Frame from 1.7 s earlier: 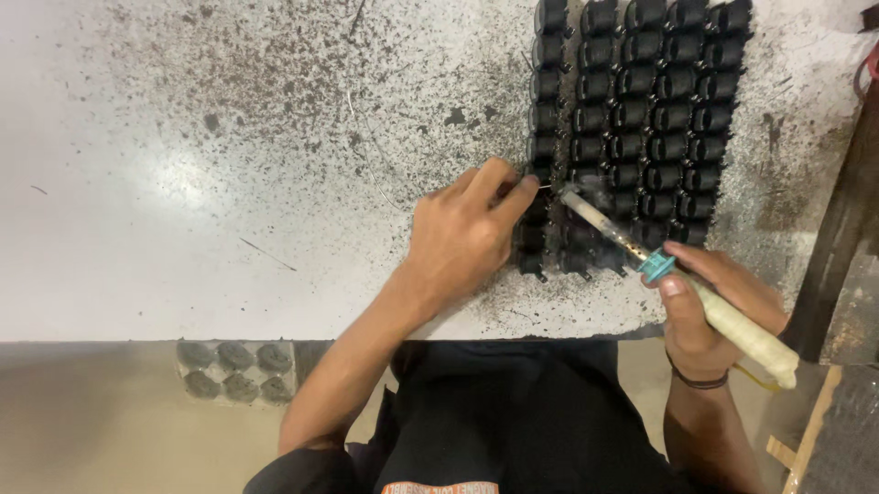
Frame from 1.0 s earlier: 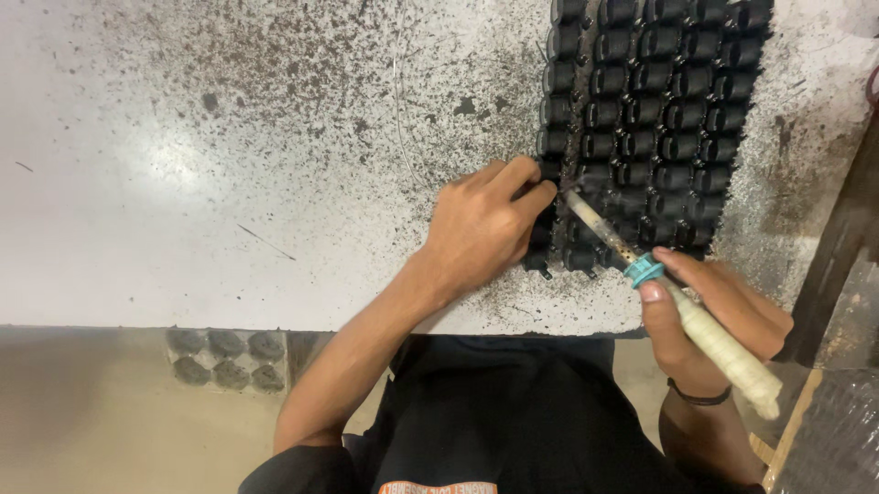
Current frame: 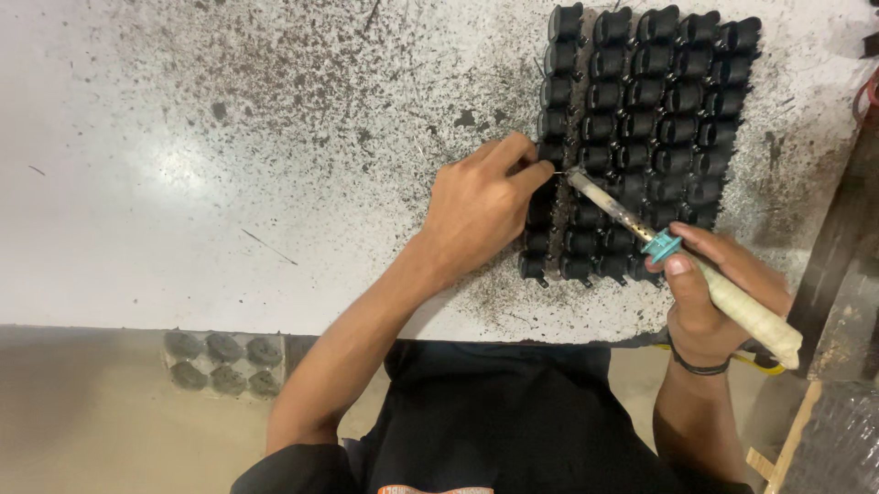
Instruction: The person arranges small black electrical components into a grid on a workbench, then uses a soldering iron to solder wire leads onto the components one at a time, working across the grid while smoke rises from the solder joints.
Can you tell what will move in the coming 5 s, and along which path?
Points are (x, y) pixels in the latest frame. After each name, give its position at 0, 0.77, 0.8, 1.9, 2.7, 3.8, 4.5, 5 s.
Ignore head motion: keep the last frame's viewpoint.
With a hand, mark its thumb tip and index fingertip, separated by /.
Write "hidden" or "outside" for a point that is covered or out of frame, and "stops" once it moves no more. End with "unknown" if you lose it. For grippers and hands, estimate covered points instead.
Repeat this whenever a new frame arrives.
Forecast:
soldering iron with teal collar: (683, 263) (673, 258) (674, 258) (691, 218) (717, 188) (709, 170) (724, 141) (714, 136)
thin solder wire: (558, 172) (564, 165) (561, 165) (573, 133) (570, 77) (575, 99) (576, 78) (577, 62)
left hand: (522, 182)/(544, 168) (541, 180)/(554, 165) (540, 179)/(554, 164) (537, 140)/(558, 130) (521, 74)/(555, 60) (545, 110)/(561, 100) (529, 62)/(562, 43) (545, 76)/(562, 64)
right hand: (676, 253)/(682, 227) (651, 240)/(674, 213) (655, 243)/(676, 215) (669, 196)/(685, 171) (709, 175)/(707, 155) (682, 145)/(690, 125) (714, 128)/(716, 107) (698, 118)/(707, 91)

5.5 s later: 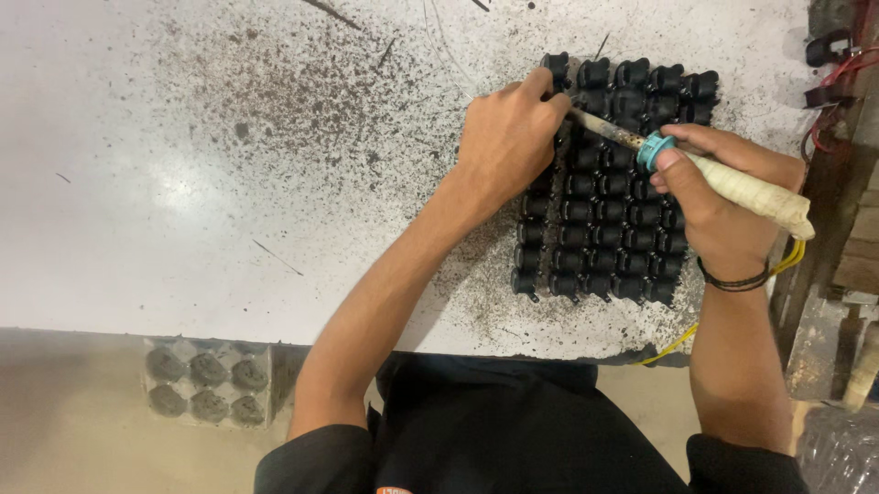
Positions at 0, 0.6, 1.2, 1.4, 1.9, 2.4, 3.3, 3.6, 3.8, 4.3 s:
soldering iron with teal collar: (684, 165) (695, 151) (689, 143) (687, 141) (686, 136) (686, 133) (849, 432) (836, 331) (843, 338) (843, 338)
thin solder wire: hidden hidden (562, 82) hidden hidden hidden (436, 358) (489, 355) (538, 360) (521, 357)
left hand: (537, 119)/(551, 106) (533, 62)/(556, 49) (527, 78)/(545, 76) (536, 86)/(549, 79) (542, 87)/(560, 73) (548, 82)/(557, 75) (408, 294)/(419, 292) (472, 279)/(474, 283) (508, 275)/(511, 280) (471, 302)/(482, 303)
right hand: (670, 148)/(672, 132) (689, 135)/(689, 116) (679, 130)/(678, 113) (672, 125)/(674, 109) (670, 117)/(673, 102) (672, 120)/(673, 102) outside/(855, 417) (866, 350)/(831, 317) (647, 356)/(660, 316) (547, 347)/(551, 341)

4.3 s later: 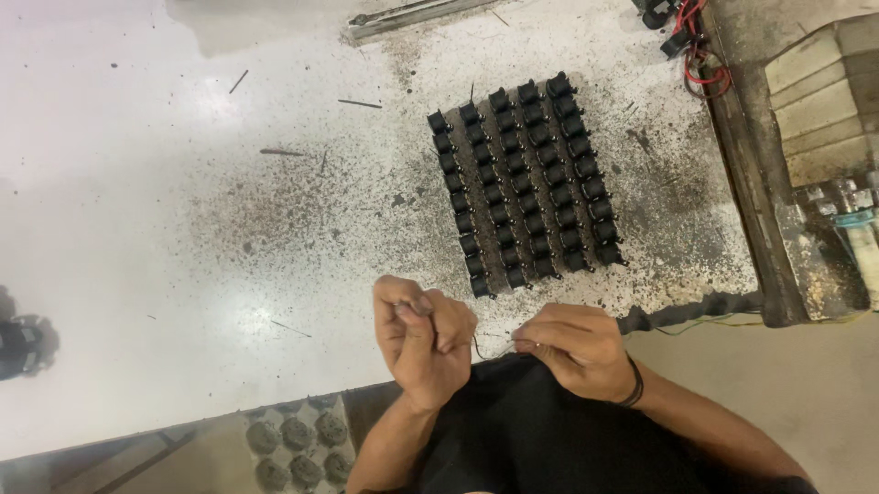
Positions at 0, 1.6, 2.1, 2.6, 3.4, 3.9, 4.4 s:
soldering iron with cream taped handle: outside outside outside outside (586, 285) (589, 336) (585, 346)
thin solder wire: (479, 350) hidden hidden (555, 356) (492, 344) (483, 297) (483, 299)
left hand: (394, 310)/(412, 310) (542, 400)/(541, 402) (540, 375)/(538, 381) (547, 357)/(554, 357) (600, 322)/(618, 320) (460, 316)/(470, 288) (477, 318)/(479, 297)
right hand: (524, 341)/(523, 334) outside (836, 274)/(854, 264) outside (580, 362)/(593, 301) (598, 349)/(590, 322) (592, 355)/(587, 329)

